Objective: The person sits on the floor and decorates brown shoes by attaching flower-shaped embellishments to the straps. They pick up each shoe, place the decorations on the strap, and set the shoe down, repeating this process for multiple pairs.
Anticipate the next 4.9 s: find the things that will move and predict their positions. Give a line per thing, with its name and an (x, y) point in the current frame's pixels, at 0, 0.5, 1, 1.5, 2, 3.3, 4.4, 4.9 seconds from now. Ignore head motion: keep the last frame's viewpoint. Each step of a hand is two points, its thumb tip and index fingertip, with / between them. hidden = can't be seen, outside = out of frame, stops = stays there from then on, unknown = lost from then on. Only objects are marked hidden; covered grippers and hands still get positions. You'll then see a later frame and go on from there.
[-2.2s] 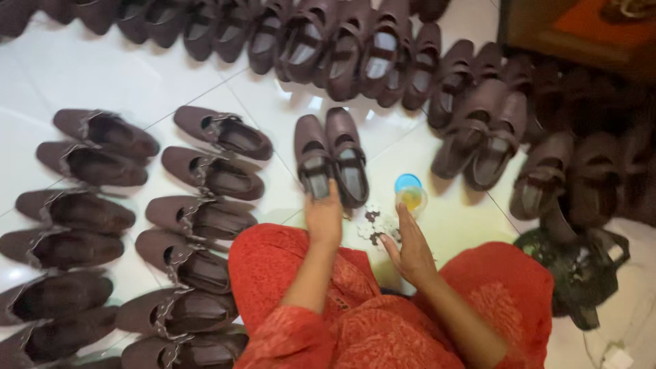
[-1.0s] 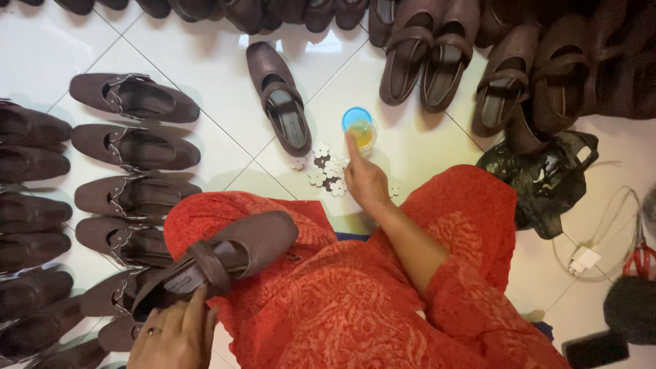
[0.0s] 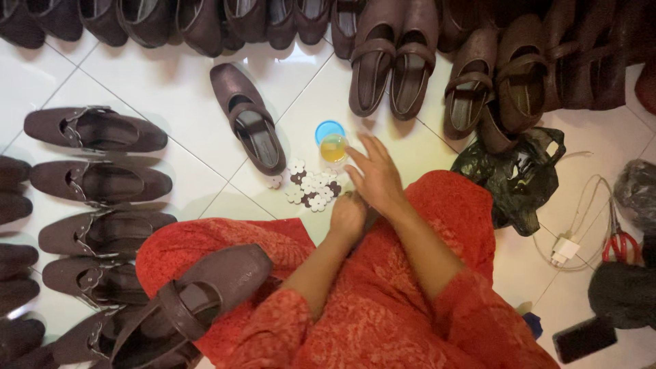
brown flower embellishment with white back: (356, 212) (342, 231) (333, 219) (327, 216) (324, 206) (386, 204) (311, 231) (310, 237)
left hand: (371, 202)/(367, 198) (341, 231)/(342, 219) (331, 221)/(331, 207) (327, 217)/(328, 205) (324, 205)/(325, 195) (378, 213)/(377, 180) (297, 238)/(250, 197) (292, 240)/(249, 201)
right hand: (344, 166)/(344, 142) (321, 160)/(329, 136) (334, 166)/(342, 148) (335, 168)/(338, 142) (338, 170)/(343, 141) (418, 177)/(397, 139) (331, 242)/(312, 227) (330, 247)/(303, 233)

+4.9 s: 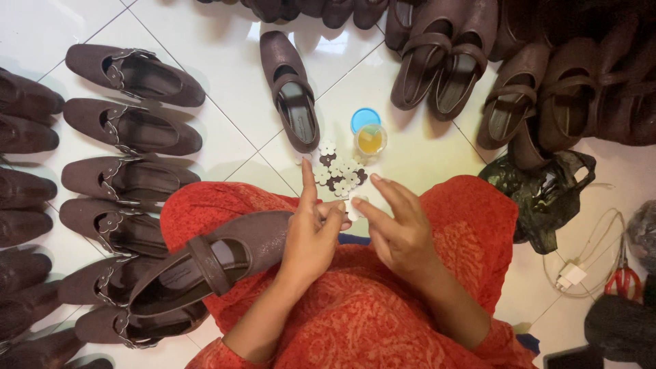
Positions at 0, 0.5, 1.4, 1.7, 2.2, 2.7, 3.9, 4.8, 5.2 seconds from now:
brown Mary Jane shoe: (213, 261) (213, 261) (213, 261) (213, 261) (213, 261) (222, 251) (228, 214) (221, 214) (219, 217)
brown flower embellishment with white back: (353, 208) (356, 205) (376, 209) (408, 181) (418, 160) (290, 205) (201, 258) (193, 255) (193, 257)
left hand: (339, 207)/(300, 164) (342, 204)/(306, 161) (357, 200)/(362, 173) (372, 217)/(369, 216) (345, 236)/(373, 208) (207, 300)/(164, 296) (168, 277)/(177, 263) (180, 270)/(177, 266) (178, 268)/(180, 274)
right hand: (376, 219)/(358, 200) (390, 223)/(370, 208) (391, 214)/(455, 178) (416, 188)/(481, 130) (425, 173)/(474, 117) (302, 213)/(312, 137) (193, 271)/(163, 205) (183, 266)/(145, 209) (182, 268)/(147, 214)

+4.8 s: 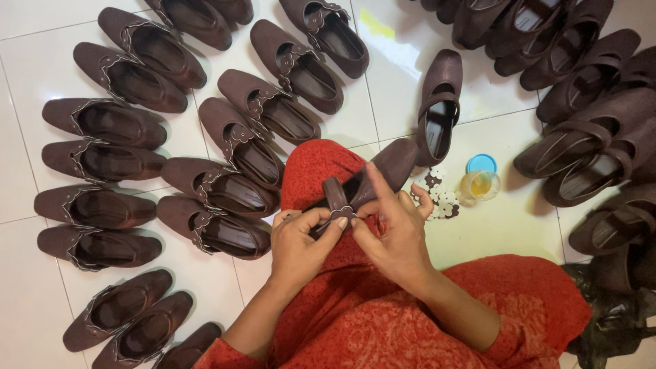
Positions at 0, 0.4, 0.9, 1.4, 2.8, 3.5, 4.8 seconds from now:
brown Mary Jane shoe: (352, 193) (350, 194) (357, 191) (353, 191) (462, 119) (463, 126) (463, 126)
brown flower embellishment with white back: (343, 216) (341, 217) (346, 213) (335, 207) hidden (458, 151) (458, 151)
left hand: (342, 223)/(335, 219) (342, 221)/(334, 225) (352, 216)/(340, 218) (346, 203)/(331, 207) (484, 154)/(478, 125) (472, 202)/(484, 181) (472, 191)/(470, 184)
right hand: (357, 223)/(372, 166) (353, 224)/(367, 169) (385, 220)/(405, 165) (425, 228)/(461, 189) (510, 200)/(536, 178) (495, 183)/(516, 170) (490, 199)/(499, 204)

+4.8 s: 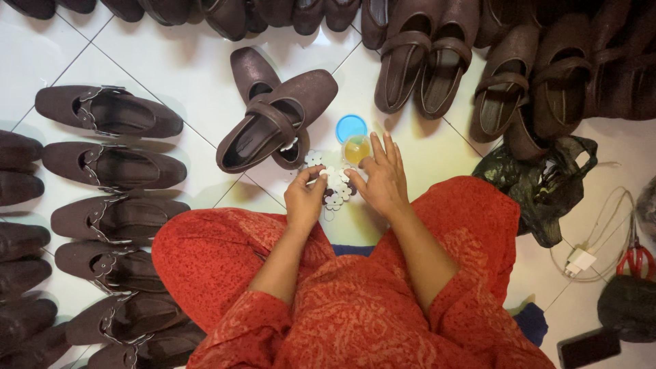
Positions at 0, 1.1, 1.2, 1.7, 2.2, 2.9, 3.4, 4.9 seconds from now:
brown Mary Jane shoe: (277, 120) (277, 120) (277, 120) (277, 120) (277, 120) (283, 112) (272, 126) (332, 183)
brown flower embellishment with white back: (289, 145) (289, 145) (289, 145) (289, 145) (289, 145) (271, 124) (258, 108) hidden
brown flower embellishment with white back: (330, 174) (339, 200) (339, 201) (340, 198) (340, 212) (363, 183) (372, 174) (353, 202)
left hand: (326, 173)/(324, 165) (334, 204)/(326, 177) (332, 203)/(323, 176) (327, 201)/(321, 176) (336, 212)/(344, 193) (279, 116)/(277, 101) (299, 137)/(280, 132) (355, 223)/(342, 204)
right hand: (345, 171)/(359, 167) (362, 211)/(347, 196) (358, 215)/(343, 203) (375, 205)/(364, 190) (356, 212)/(368, 174) (375, 187)/(394, 151) (384, 177)/(406, 142) (368, 201)/(377, 151)

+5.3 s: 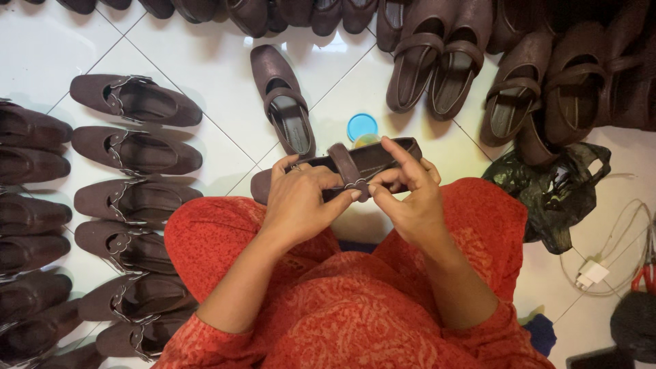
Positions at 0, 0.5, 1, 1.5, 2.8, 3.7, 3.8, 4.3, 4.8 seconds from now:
brown Mary Jane shoe: (338, 172) (334, 175) (327, 177) (328, 177) (334, 192) (340, 200) (340, 200) (325, 181) (294, 111)
brown flower embellishment with white back: hidden hidden hidden (336, 145) (343, 166) hidden hidden hidden (294, 89)
brown flower embellishment with white back: (358, 190) (354, 191) (348, 193) (352, 206) (348, 216) hidden hidden hidden (312, 131)
left hand: (356, 198)/(348, 189) (351, 194)/(339, 193) (344, 196)/(331, 198) (347, 206)/(336, 202) (350, 228)/(336, 207) (351, 242)/(344, 237) (351, 241)/(343, 237) (339, 215)/(326, 213) (320, 128)/(304, 125)
right hand: (371, 191)/(382, 142) (368, 193)/(376, 149) (361, 195)/(370, 153) (353, 214)/(371, 149) (348, 218)/(370, 151) (379, 184)/(364, 160) (378, 187)/(358, 160) (365, 176)/(387, 132) (370, 165)/(372, 134)

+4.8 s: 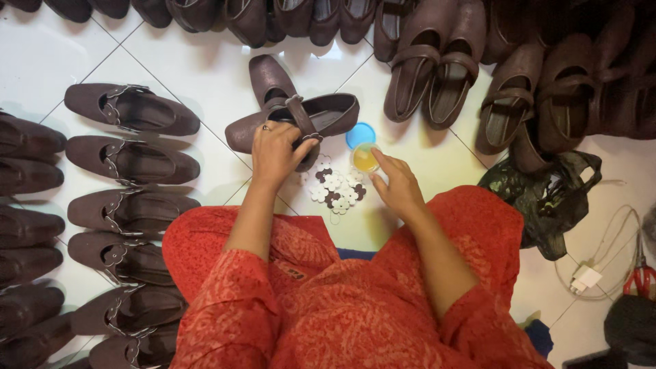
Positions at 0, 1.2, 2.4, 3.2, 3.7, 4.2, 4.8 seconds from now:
brown Mary Jane shoe: (293, 121) (285, 130) (285, 130) (285, 130) (285, 130) (285, 130) (280, 129)
brown flower embellishment with white back: (293, 99) (283, 106) stops
brown flower embellishment with white back: (312, 140) (299, 151) stops
brown flower embellishment with white back: hidden hidden (338, 178) (350, 183) (350, 185) (346, 192) (301, 143)
left hand: (320, 138)/(303, 135) (331, 178)/(334, 171) (332, 180)/(331, 171) (339, 183)/(344, 175) (337, 185)/(343, 177) (332, 189)/(341, 184) (269, 124)/(259, 107)
right hand: (369, 174)/(371, 143) (349, 176)/(358, 149) (367, 184)/(370, 180) (368, 191)/(356, 177) (375, 200)/(357, 192) (358, 192)/(368, 153) (313, 141)/(314, 103)

